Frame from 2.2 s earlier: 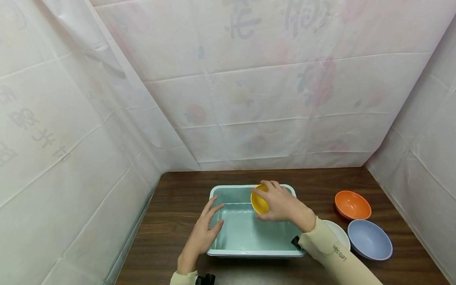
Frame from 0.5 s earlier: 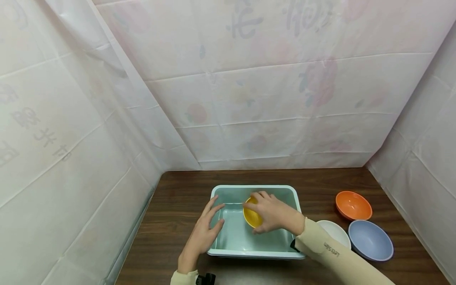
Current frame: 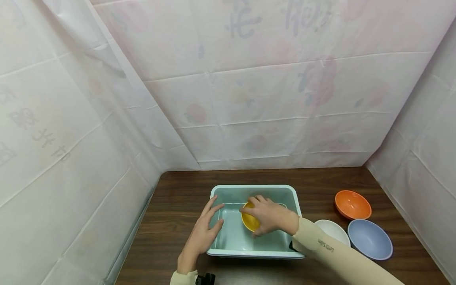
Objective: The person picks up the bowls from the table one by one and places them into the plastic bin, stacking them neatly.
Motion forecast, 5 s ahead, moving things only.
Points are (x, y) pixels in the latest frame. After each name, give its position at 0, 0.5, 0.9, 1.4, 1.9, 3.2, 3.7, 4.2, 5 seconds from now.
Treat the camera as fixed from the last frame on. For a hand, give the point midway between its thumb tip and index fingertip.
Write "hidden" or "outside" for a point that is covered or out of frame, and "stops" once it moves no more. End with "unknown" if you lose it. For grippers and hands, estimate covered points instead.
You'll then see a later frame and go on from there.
right hand: (240, 225) (239, 228) (239, 229) (239, 229) (239, 229) (239, 217) (245, 206) (251, 197) (273, 193)

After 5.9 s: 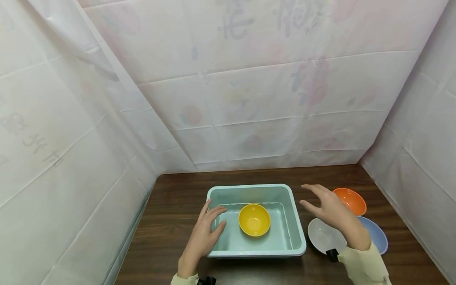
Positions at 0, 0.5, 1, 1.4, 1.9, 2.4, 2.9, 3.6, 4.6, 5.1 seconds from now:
right hand: (297, 195) (309, 193) (312, 192) (316, 190) (323, 185) (327, 185) (327, 192) (329, 197) stops

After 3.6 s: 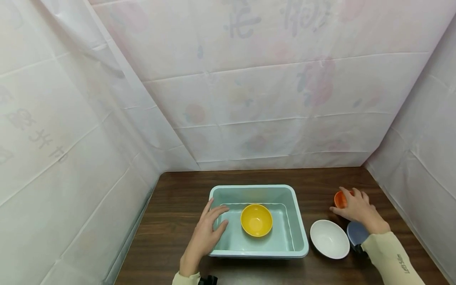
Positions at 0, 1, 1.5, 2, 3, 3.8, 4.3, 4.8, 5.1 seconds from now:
orange bowl: (350, 203) (349, 202) (349, 201) (345, 199) (335, 191) (326, 184) (316, 181) (302, 178) (294, 180)
right hand: (332, 199) (335, 200) (335, 200) (330, 197) (321, 191) (311, 186) (301, 182) (286, 179) (279, 182)

